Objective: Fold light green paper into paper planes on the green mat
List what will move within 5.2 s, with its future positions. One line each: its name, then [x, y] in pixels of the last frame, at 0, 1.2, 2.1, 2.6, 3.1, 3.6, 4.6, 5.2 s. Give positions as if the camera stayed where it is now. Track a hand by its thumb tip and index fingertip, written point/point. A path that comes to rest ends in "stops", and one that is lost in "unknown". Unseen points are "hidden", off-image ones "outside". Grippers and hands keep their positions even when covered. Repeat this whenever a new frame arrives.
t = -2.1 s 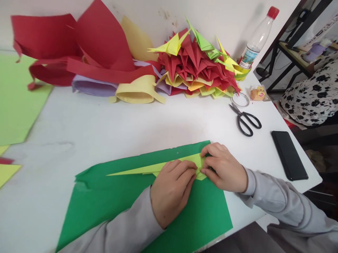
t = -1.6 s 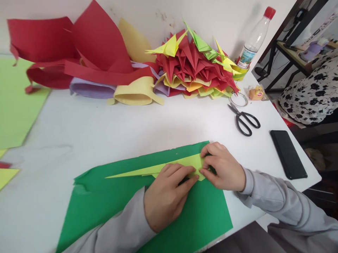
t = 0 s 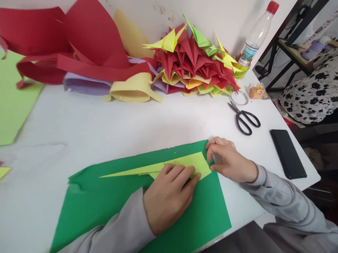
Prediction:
light green paper plane: [175, 162] [173, 163] [177, 164] [190, 220] [180, 181] [185, 161] [181, 158] [181, 157]
left hand: [191, 184]/[201, 178] [191, 183]/[196, 180] [174, 170]/[177, 156] [169, 195]/[180, 207] [162, 166]/[178, 165] [174, 178]/[176, 182] [180, 176]/[177, 179] [176, 166]/[175, 173]
right hand: [214, 166]/[209, 162] [206, 166]/[204, 159] [200, 165]/[198, 149] [194, 195]/[186, 176] [207, 155]/[195, 151] [199, 162]/[193, 154] [186, 169]/[187, 167] [187, 169]/[187, 168]

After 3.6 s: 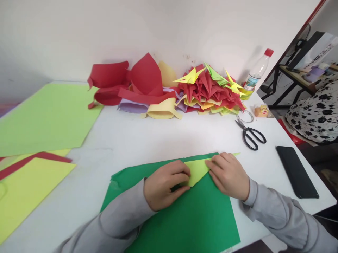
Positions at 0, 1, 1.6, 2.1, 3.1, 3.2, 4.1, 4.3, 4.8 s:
left hand: [189, 184]/[190, 188] [194, 182]/[191, 186] [190, 174]/[189, 181] [190, 173]/[188, 180] [186, 171]/[184, 175] [187, 172]/[183, 176] [183, 175]/[192, 180] [180, 177]/[196, 182] [180, 180]/[195, 182]
right hand: [210, 172]/[205, 164] [198, 178]/[200, 176] [199, 178]/[199, 176] [197, 177]/[199, 176] [197, 178]/[199, 177] [197, 178]/[199, 177] [198, 177]/[199, 177] [198, 178]/[199, 177] [197, 180]/[196, 181]

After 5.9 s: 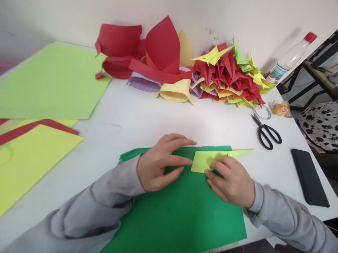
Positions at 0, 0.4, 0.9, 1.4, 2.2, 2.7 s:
light green paper plane: [209, 160] [209, 158] [213, 161] [216, 160] [216, 161] [218, 89]
left hand: [180, 165]/[192, 166] [191, 174]/[201, 175] [195, 171]/[208, 157] [197, 162]/[205, 159] [208, 152]/[202, 132] [229, 87]/[224, 81]
right hand: [208, 180]/[206, 173] [206, 177]/[206, 174] [240, 151]/[235, 148] [234, 164]/[228, 151] [221, 167]/[221, 151] [232, 99]/[223, 102]

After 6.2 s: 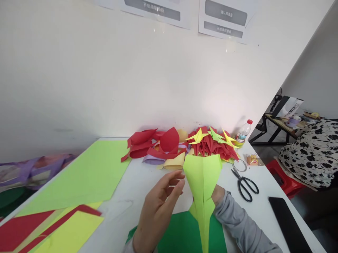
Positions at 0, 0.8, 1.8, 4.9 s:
light green paper plane: [203, 188] [213, 173] [221, 168] hidden
left hand: [183, 180]/[184, 173] [197, 198]/[200, 204] [195, 196]/[196, 186] [193, 196]/[198, 195]
right hand: [197, 175]/[191, 173] [204, 187]/[203, 179] [212, 172]/[205, 166] unknown

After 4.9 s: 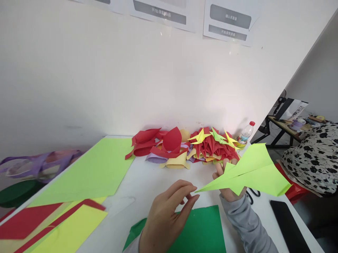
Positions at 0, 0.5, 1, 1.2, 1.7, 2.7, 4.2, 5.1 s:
light green paper plane: hidden [246, 173] [242, 172] [241, 171] [236, 167] [211, 165] [210, 125] [213, 137]
left hand: [194, 195]/[199, 194] [193, 194]/[199, 198] [197, 198]/[198, 195] [198, 196]/[200, 203] [200, 200]/[194, 213] [196, 183]/[193, 181] [206, 130]/[203, 130] [204, 146]/[198, 147]

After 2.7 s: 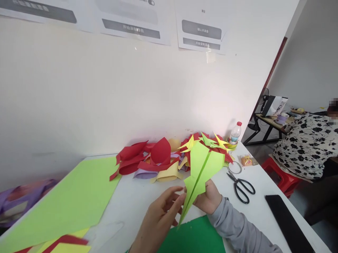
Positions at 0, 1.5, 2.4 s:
light green paper plane: [200, 172] [197, 130] [202, 142]
left hand: [185, 194]/[184, 191] [194, 137]/[192, 137] [193, 153]/[188, 155]
right hand: [194, 178]/[193, 183] [237, 167]/[237, 162] [289, 178]/[289, 175]

